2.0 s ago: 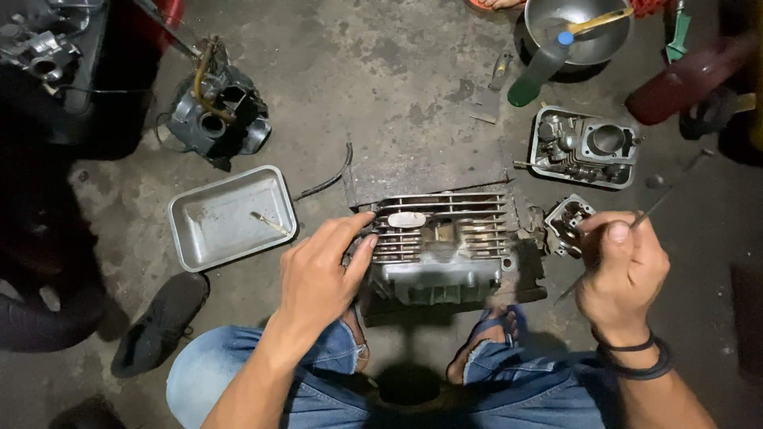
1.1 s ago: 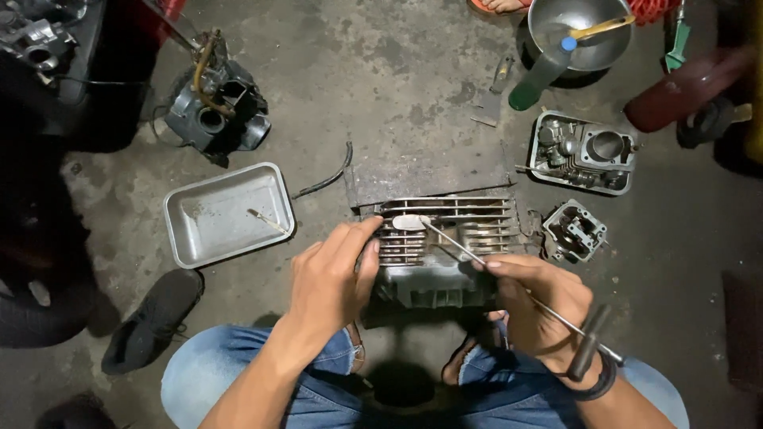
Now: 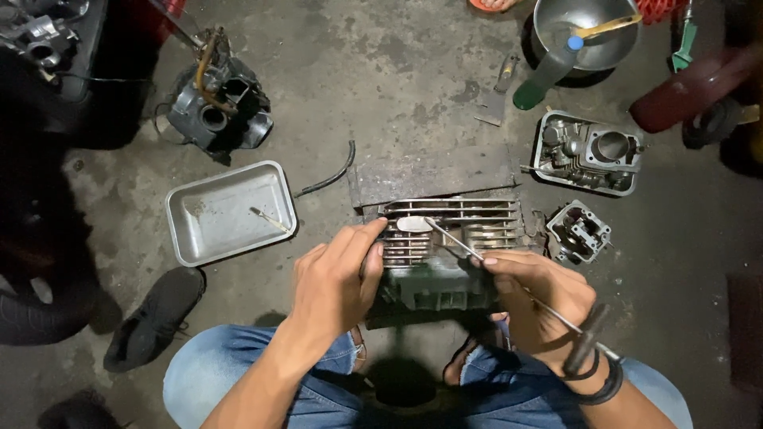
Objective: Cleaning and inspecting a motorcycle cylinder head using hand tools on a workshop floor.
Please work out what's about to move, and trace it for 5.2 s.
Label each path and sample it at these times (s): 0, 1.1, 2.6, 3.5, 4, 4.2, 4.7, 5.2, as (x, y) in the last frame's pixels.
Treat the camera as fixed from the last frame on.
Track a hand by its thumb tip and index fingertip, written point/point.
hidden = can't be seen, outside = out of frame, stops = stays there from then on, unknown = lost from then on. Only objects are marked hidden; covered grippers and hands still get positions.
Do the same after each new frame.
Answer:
long metal T-handle tool: (526, 291) (530, 296) (528, 292) (587, 244) (594, 246) (590, 247) stops
right hand: (497, 274)/(492, 269) (500, 274)/(494, 275) (496, 272)/(491, 269) (580, 230)/(558, 235) (596, 230)/(576, 238) (588, 232)/(569, 238) (586, 233)/(566, 238) (586, 237)/(562, 239)

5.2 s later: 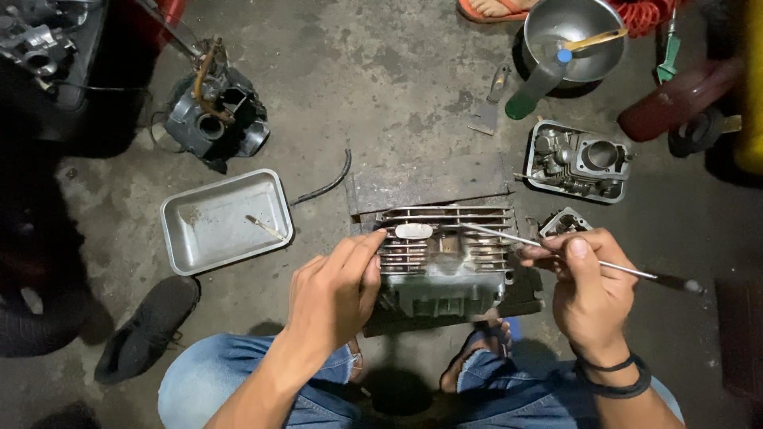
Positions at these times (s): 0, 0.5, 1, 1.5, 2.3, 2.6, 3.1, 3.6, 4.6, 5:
long metal T-handle tool: (581, 257) (589, 268) (534, 308) (522, 306) (520, 302) (515, 300) (519, 303) (521, 303) (518, 298) (515, 298)
right hand: (576, 242)/(553, 244) (587, 255)/(568, 254) (506, 278)/(501, 283) (490, 279)/(489, 285) (489, 279)/(482, 278) (484, 283)/(477, 280) (488, 281)/(481, 280) (489, 281)/(484, 280) (485, 278)/(479, 277) (482, 279)/(476, 278)

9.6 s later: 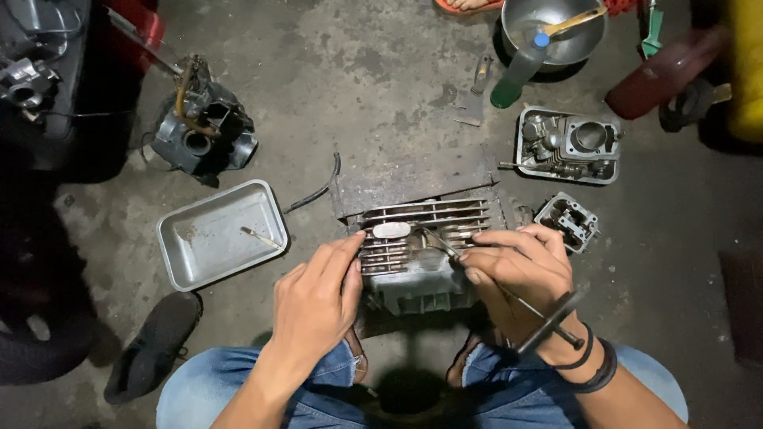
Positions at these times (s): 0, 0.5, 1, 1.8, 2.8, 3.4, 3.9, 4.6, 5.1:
long metal T-handle tool: (501, 287) (496, 286) (499, 287) (497, 286) (570, 243) (524, 270) (614, 236) (527, 230) (517, 224)
small grey rag: hidden hidden hidden hidden (321, 278) (378, 246) (342, 247) (351, 311) (351, 311)
left hand: (355, 262)/(356, 231) (356, 261)/(358, 230) (355, 263)/(356, 230) (356, 264)/(357, 231) (339, 266)/(333, 249) (403, 301)/(399, 278) (336, 259)/(335, 238) (371, 234)/(361, 213) (398, 263)/(370, 208)
right hand: (468, 271)/(463, 271) (463, 271)/(458, 270) (466, 270)/(462, 271) (467, 273)/(462, 274) (575, 231)/(553, 238) (525, 263)/(505, 267) (625, 216)/(594, 213) (499, 206)/(495, 184) (486, 204)/(489, 180)

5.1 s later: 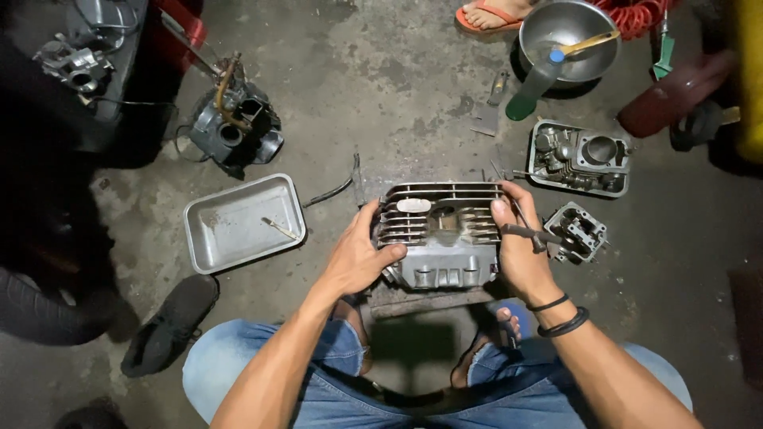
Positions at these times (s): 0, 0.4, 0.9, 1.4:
finned motorcycle cylinder head: (442, 235) (450, 214) (455, 211) (454, 224)
long metal T-handle tool: (522, 219) (528, 196) (534, 193) (536, 206)
left hand: (408, 251)/(384, 202) (419, 207)/(391, 193) (404, 191)/(386, 190) (412, 225)/(384, 199)
right hand: (494, 198)/(498, 179) (502, 164)/(497, 162) (506, 162)/(499, 163) (506, 171)/(504, 168)

